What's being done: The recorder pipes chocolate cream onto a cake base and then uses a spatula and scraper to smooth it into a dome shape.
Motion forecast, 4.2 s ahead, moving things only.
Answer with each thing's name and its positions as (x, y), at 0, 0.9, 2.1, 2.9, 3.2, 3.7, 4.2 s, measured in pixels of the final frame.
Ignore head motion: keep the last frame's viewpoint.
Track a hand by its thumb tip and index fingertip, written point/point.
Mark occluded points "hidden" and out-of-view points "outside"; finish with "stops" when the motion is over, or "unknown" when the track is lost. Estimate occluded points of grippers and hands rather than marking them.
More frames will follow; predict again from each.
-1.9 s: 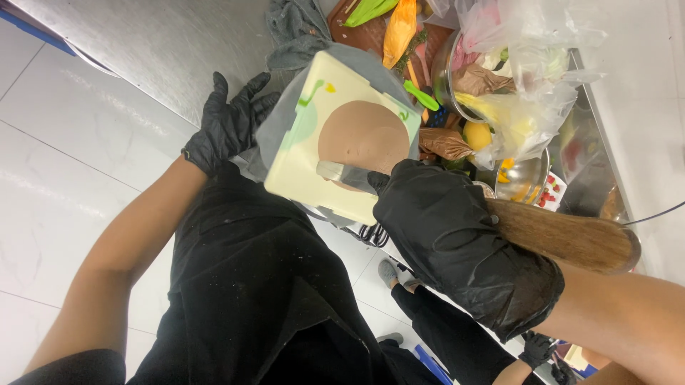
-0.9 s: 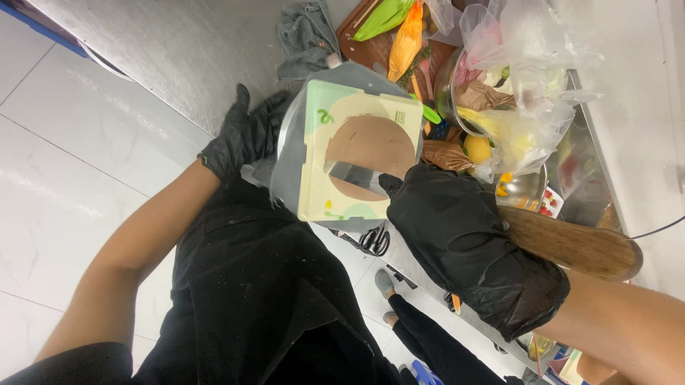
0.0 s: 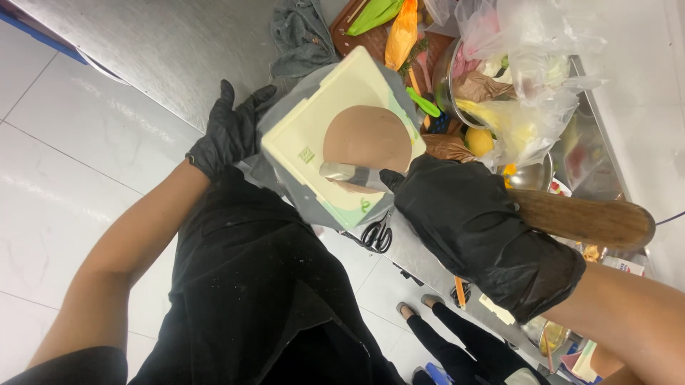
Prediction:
chocolate cake on square board and turntable: (366, 148) (364, 147) (357, 150) (358, 151) (358, 151) (352, 152) (352, 150)
metal spatula with wooden handle: (455, 196) (443, 177) (433, 175) (430, 179) (435, 183) stops
left hand: (226, 84)/(283, 99) (244, 87)/(292, 117) (245, 104)/(284, 131) (220, 91)/(279, 104) (237, 100)/(275, 121) (225, 91)/(275, 112) (213, 85)/(273, 105)
right hand: (399, 194)/(419, 193) (440, 192)/(411, 164) (443, 193)/(435, 170) (454, 202)/(468, 181) (459, 210)/(467, 185) (458, 207)/(468, 185) (457, 204)/(451, 177)

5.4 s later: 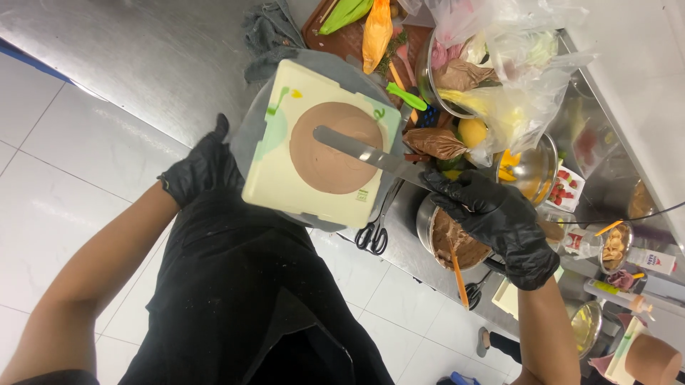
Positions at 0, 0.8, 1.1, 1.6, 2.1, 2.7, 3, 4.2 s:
chocolate cake on square board and turntable: (336, 148) (338, 147) (336, 147) (335, 145) (334, 141) (337, 145) (334, 146) (300, 120)
metal spatula with wooden handle: (420, 176) (414, 186) (420, 184) (425, 188) (420, 186) (424, 193) (397, 205) (379, 274)
left hand: (215, 111)/(255, 139) (191, 96)/(248, 110) (209, 112)/(259, 142) (217, 116)/(261, 146) (218, 110)/(258, 137) (203, 95)/(253, 120) (198, 87)/(252, 114) (249, 167)/(262, 144)
right hand: (438, 203)/(430, 174) (437, 213)/(439, 195) (440, 212)/(444, 195) (442, 217)/(441, 194) (442, 223)/(437, 200) (430, 218)/(438, 199) (411, 227)/(412, 208) (361, 288)/(376, 287)

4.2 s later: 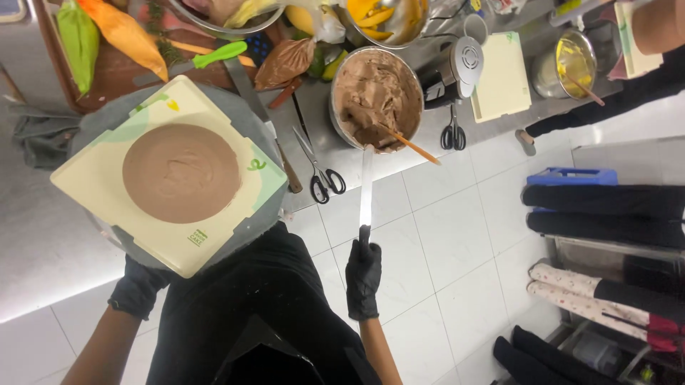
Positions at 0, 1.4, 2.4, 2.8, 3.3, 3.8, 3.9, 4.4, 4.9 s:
metal spatula with wooden handle: (365, 214) (392, 103) stops
black plastic scraper: (259, 56) (259, 56) (264, 58) (329, 94) (303, 173) (255, 192) (246, 184) (233, 172) (236, 182)
left hand: (189, 248)/(178, 222) (188, 239)/(192, 228) (125, 252)/(162, 229) (73, 248)/(128, 223) (77, 236)/(124, 226) (83, 229)/(133, 210) (88, 231)/(139, 215) (138, 243)/(183, 230) (181, 241)/(181, 217)
right hand: (356, 243)/(367, 230) (325, 84)/(316, 68) (275, 52)/(268, 37) (342, 117)/(331, 109) (315, 183)/(313, 174) (268, 213)/(275, 195) (258, 205)/(263, 190) (252, 199)/(248, 178) (251, 204)/(245, 186)

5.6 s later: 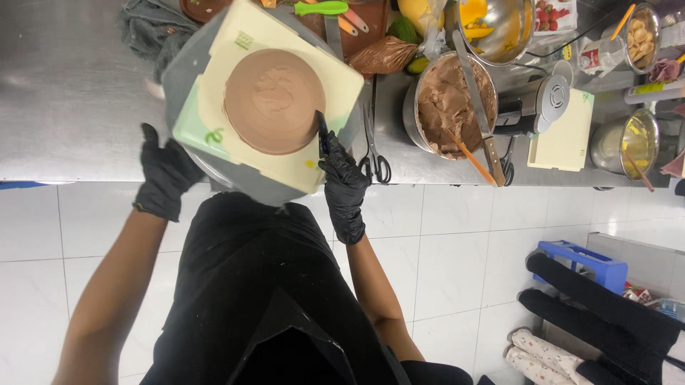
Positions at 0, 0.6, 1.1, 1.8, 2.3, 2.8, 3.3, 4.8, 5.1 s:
chocolate cake on square board and turntable: (274, 102) (272, 103) (278, 110) (274, 110) (282, 110) (280, 109) (284, 115) (282, 108) (279, 105)
left hand: (146, 127)/(202, 117) (146, 118)/(200, 110) (145, 121)/(205, 115) (255, 178)/(252, 149) (242, 170)/(253, 163) (227, 151)/(235, 139) (186, 136)/(224, 131) (248, 184)/(243, 149) (164, 124)/(207, 121)

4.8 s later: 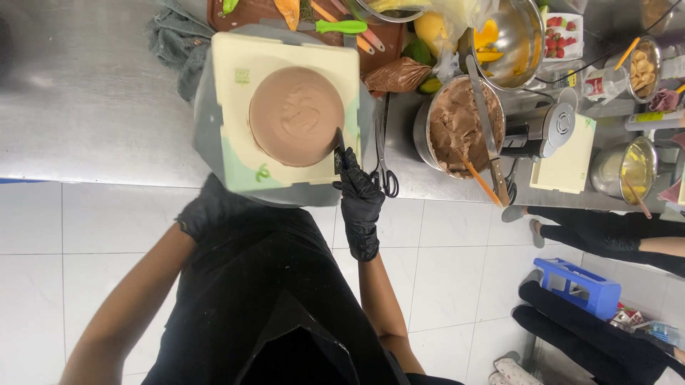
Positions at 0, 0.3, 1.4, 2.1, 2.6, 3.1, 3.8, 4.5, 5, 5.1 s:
black plastic scraper: (339, 143) (338, 144) (339, 136) (337, 129) (331, 127) (330, 131) (328, 137) (370, 142) (358, 134) (351, 135)
left hand: (259, 189)/(255, 153) (183, 126)/(222, 124) (160, 124)/(207, 130) (217, 149)/(248, 148) (195, 140)/(243, 143) (206, 147)/(242, 134) (269, 182)/(273, 167) (260, 185)/(269, 179) (190, 133)/(238, 136) (237, 163)/(256, 156)
right hand: (343, 174)/(350, 155) (341, 177)/(346, 159) (348, 170)/(346, 147) (361, 163)/(346, 134) (361, 162)/(339, 126) (355, 163)/(337, 127) (351, 168)/(334, 132) (380, 161)/(390, 141) (365, 157)/(374, 134) (359, 156)/(367, 135)

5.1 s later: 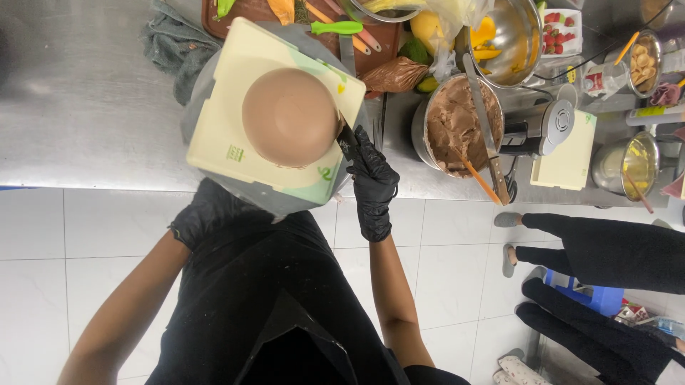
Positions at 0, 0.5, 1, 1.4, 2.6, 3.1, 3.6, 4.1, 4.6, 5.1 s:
black plastic scraper: (346, 137) (334, 139) (339, 137) (342, 134) (339, 143) (334, 149) (338, 146) (332, 142) (333, 143) (329, 137)
left hand: (233, 168)/(252, 160) (217, 156)/(241, 143) (205, 150)/(241, 146) (151, 129)/(210, 122) (250, 187)/(247, 153) (166, 130)/(219, 127) (198, 146)/(237, 148) (224, 166)/(250, 154) (193, 140)/(221, 127) (161, 128)/(213, 126)
right hand: (354, 158)/(362, 136) (343, 166)/(349, 146) (343, 171)/(351, 143) (347, 168)/(352, 141) (345, 183)/(346, 152) (346, 188)/(338, 157) (356, 181)/(342, 150) (359, 178)/(337, 138) (364, 179)/(335, 143) (360, 173)/(333, 135)

